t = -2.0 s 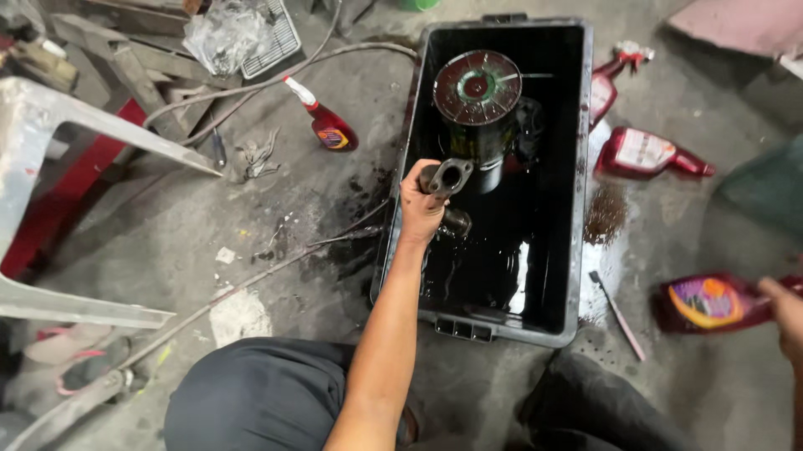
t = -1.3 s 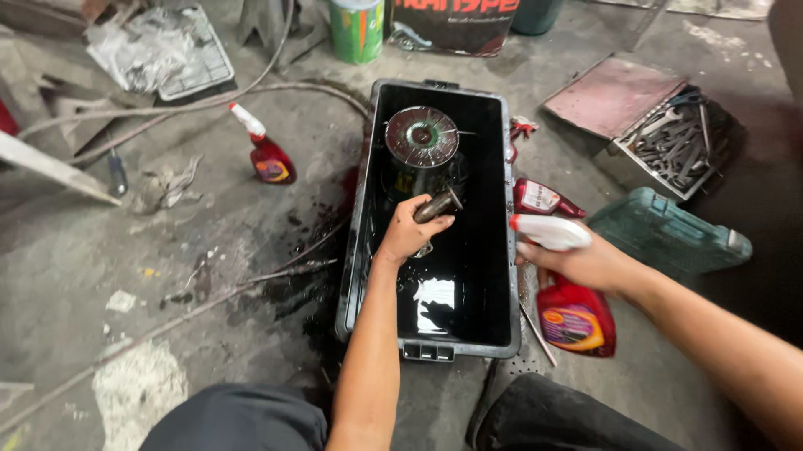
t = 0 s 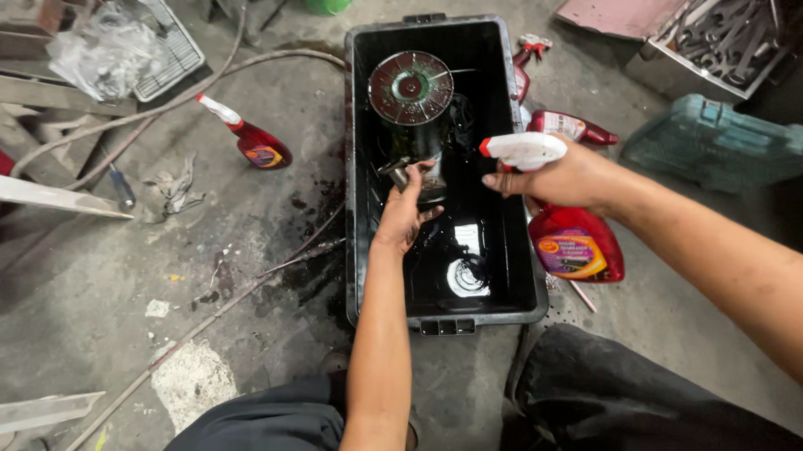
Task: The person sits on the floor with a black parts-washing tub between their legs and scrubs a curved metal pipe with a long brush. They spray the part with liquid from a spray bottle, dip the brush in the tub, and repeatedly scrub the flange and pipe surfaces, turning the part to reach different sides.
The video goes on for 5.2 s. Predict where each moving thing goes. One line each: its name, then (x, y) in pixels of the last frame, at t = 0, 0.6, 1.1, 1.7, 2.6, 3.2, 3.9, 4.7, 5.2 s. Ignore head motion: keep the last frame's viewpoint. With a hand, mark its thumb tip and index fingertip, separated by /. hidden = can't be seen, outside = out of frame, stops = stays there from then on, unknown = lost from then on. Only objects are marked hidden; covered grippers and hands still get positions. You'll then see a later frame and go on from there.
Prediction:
curved metal pipe with flanges: (412, 179) (424, 174) (431, 178) (478, 208) (405, 175) (407, 181) (410, 186) (394, 183) (361, 180)
red spray bottle with white trigger head: (562, 219) (531, 226) (531, 217) (502, 203) (541, 289) (541, 273) (593, 240) (644, 253) (642, 252)
pink toothbrush: (581, 294) (581, 294) (581, 294) (581, 294) (581, 294) (581, 294) (581, 294) (581, 294) (569, 277)
left hand: (412, 158)/(433, 161) (488, 202)/(476, 189) (485, 216)/(481, 189) (457, 166)/(493, 183) (381, 153)/(397, 144) (380, 159)/(394, 149) (382, 170)/(401, 166) (367, 175)/(385, 150) (333, 174)/(357, 146)
right hand: (489, 185)/(482, 163) (469, 219)/(486, 157) (477, 221)/(491, 180) (479, 224)/(486, 186) (463, 266)/(477, 245) (475, 260)/(490, 246) (561, 238)/(565, 220) (624, 257)/(668, 258) (580, 295)/(595, 289)

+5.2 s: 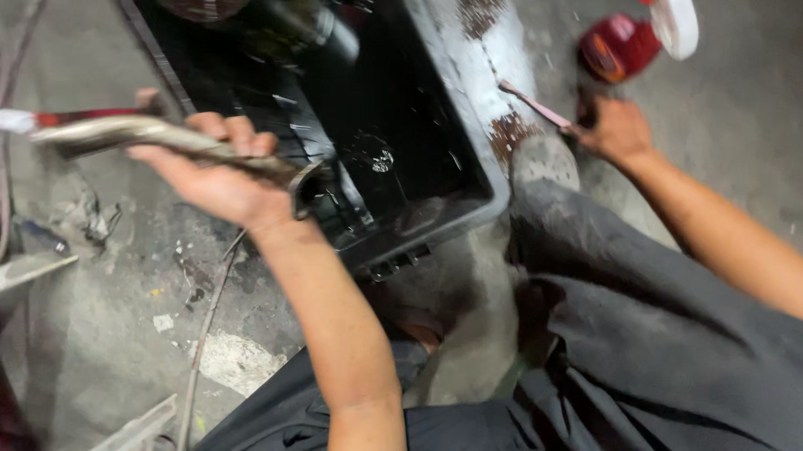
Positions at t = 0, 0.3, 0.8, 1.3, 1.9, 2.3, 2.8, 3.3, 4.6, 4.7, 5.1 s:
curved metal pipe with flanges: (182, 140) (165, 155) (154, 161) (142, 159) (180, 141) (199, 145) (200, 147) (201, 141) (209, 146) (204, 140) (195, 149)
pink toothbrush: (540, 109) (551, 117) (519, 145) (391, 177) (320, 165) (307, 171) (336, 166) (305, 161) (347, 170) (340, 142) (352, 159)
left hand: (129, 159)/(139, 96) (89, 163)/(120, 115) (67, 186)/(84, 115) (79, 182)/(146, 139) (127, 161)/(157, 114) (147, 169)/(175, 122) (161, 161)/(193, 117) (147, 155)/(184, 120) (151, 161)/(191, 119) (150, 156)/(188, 112) (143, 171)/(175, 120)
right hand: (559, 126)/(577, 108) (564, 133)/(575, 125) (573, 173)/(557, 157) (477, 193)/(462, 165) (353, 175)/(350, 162) (357, 176)/(348, 162) (379, 169)/(362, 158) (370, 159)/(343, 147) (392, 169)/(369, 152) (393, 158)/(369, 141) (381, 172)/(356, 153)

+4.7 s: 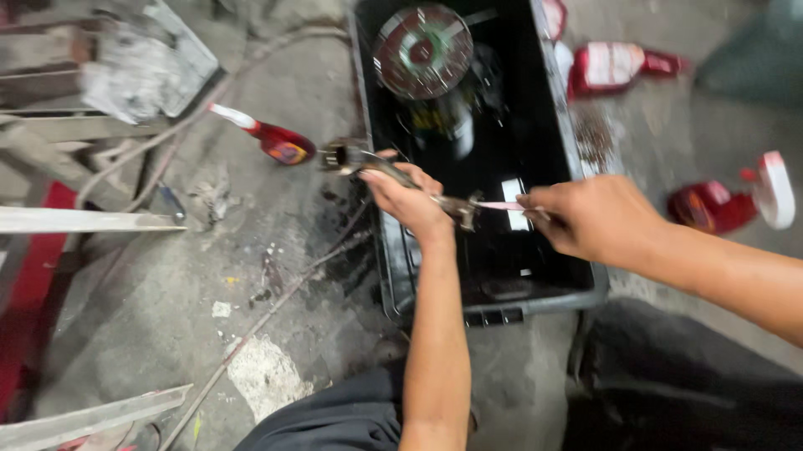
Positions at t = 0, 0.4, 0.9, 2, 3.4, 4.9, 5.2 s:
curved metal pipe with flanges: (394, 174) (384, 178) (389, 177) (385, 182) (399, 174) (389, 190) (386, 189)
pink toothbrush: (504, 207) (508, 221) (491, 206) (499, 229) (502, 208) stops
left hand: (358, 172)/(390, 153) (347, 180)/(380, 155) (347, 178)/(382, 153) (349, 186)/(384, 156) (363, 171)/(400, 157) (355, 191)/(392, 164) (354, 196)/(389, 165)
right hand: (537, 232)/(518, 214) (523, 239)/(504, 220) (528, 225)/(518, 208) (508, 226)/(506, 239) (536, 222)/(527, 212) (510, 218)/(527, 221) (512, 219)/(531, 221)

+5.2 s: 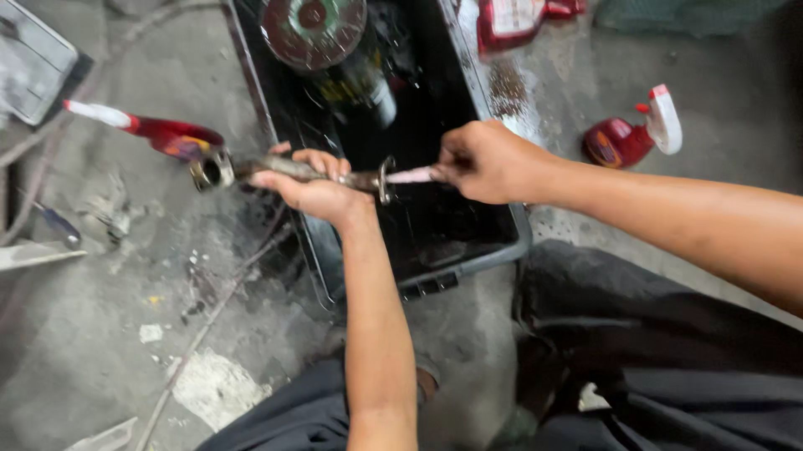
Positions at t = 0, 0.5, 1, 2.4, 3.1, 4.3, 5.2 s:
curved metal pipe with flanges: (295, 170) (320, 168) (316, 171) (306, 167) (319, 149) (305, 148) (300, 149)
pink toothbrush: (414, 175) (420, 183) (414, 175) (428, 192) (418, 172) (422, 154) (425, 153)
left hand: (259, 184)/(293, 143) (272, 184)/(309, 147) (264, 180)/(301, 143) (265, 190)/(313, 158) (274, 149)/(314, 135) stops
right hand: (430, 182)/(449, 181) (431, 176)/(450, 180) (420, 174)/(439, 179) (431, 200)/(454, 207) (440, 183)/(454, 176) (444, 166)/(430, 145) (459, 160)/(435, 143)

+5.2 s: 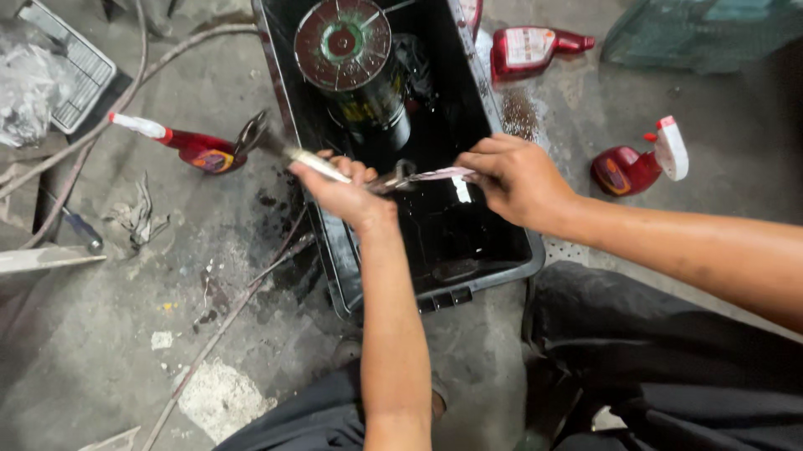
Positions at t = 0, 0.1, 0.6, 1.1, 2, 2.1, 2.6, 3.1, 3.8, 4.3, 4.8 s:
curved metal pipe with flanges: (324, 167) (340, 156) (333, 166) (308, 164) (316, 160) (320, 165) (338, 167) (301, 181) (313, 189) (335, 183) (311, 192)
pink toothbrush: (442, 174) (442, 181) (428, 189) (436, 196) (431, 197) (433, 194) (432, 203) (447, 209) (446, 206) (436, 200) (467, 194)
left hand: (294, 167)/(333, 157) (304, 160)/(342, 151) (302, 165)/(340, 157) (281, 166)/(327, 151) (286, 160)/(329, 161) (292, 154)/(336, 157) (294, 158)/(339, 162) (306, 152)/(323, 177) (310, 165)/(319, 183) (325, 159)/(333, 184) (334, 163)/(333, 182)
right hand: (474, 182)/(452, 165) (469, 184)/(451, 170) (478, 211)/(439, 183) (491, 219)/(447, 187) (483, 201)/(449, 182) (475, 207)/(445, 187) (474, 222)/(442, 199) (470, 225)/(442, 215) (464, 224)/(438, 210) (472, 220)/(440, 204) (508, 211)/(476, 193)

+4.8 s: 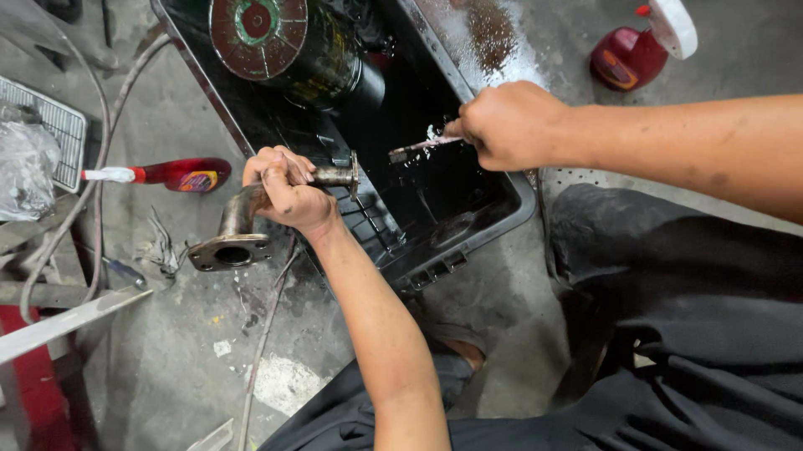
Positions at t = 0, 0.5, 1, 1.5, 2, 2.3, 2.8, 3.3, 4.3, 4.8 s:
curved metal pipe with flanges: (266, 194) (274, 191) (242, 179) (276, 179) (278, 163) (306, 156) (349, 137) (359, 135) (369, 141) (372, 141)
red spray bottle with white trigger head: (640, 51) (640, 51) (640, 51) (640, 51) (640, 51) (634, 34) (556, 104) (444, 103) (435, 97) (434, 96)
pink toothbrush: (433, 144) (430, 139) (441, 130) (585, 112) (610, 162) stops
left hand: (279, 157)/(284, 177) (279, 157)/(285, 176) (250, 148)/(259, 167) (263, 154)/(280, 168) (264, 138)/(284, 150) (305, 122)/(309, 129) (356, 106)/(360, 118) (372, 114)/(375, 133) (384, 127)/(384, 147) (386, 128)/(388, 149)
right hand: (486, 149)/(446, 138) (482, 140)/(446, 132) (483, 134)/(459, 127) (602, 128)/(596, 120) (614, 99)/(679, 49) (603, 29)/(624, 3) (522, 111)/(498, 73) (394, 125)/(393, 97) (384, 119)/(388, 90) (386, 116)/(403, 94)

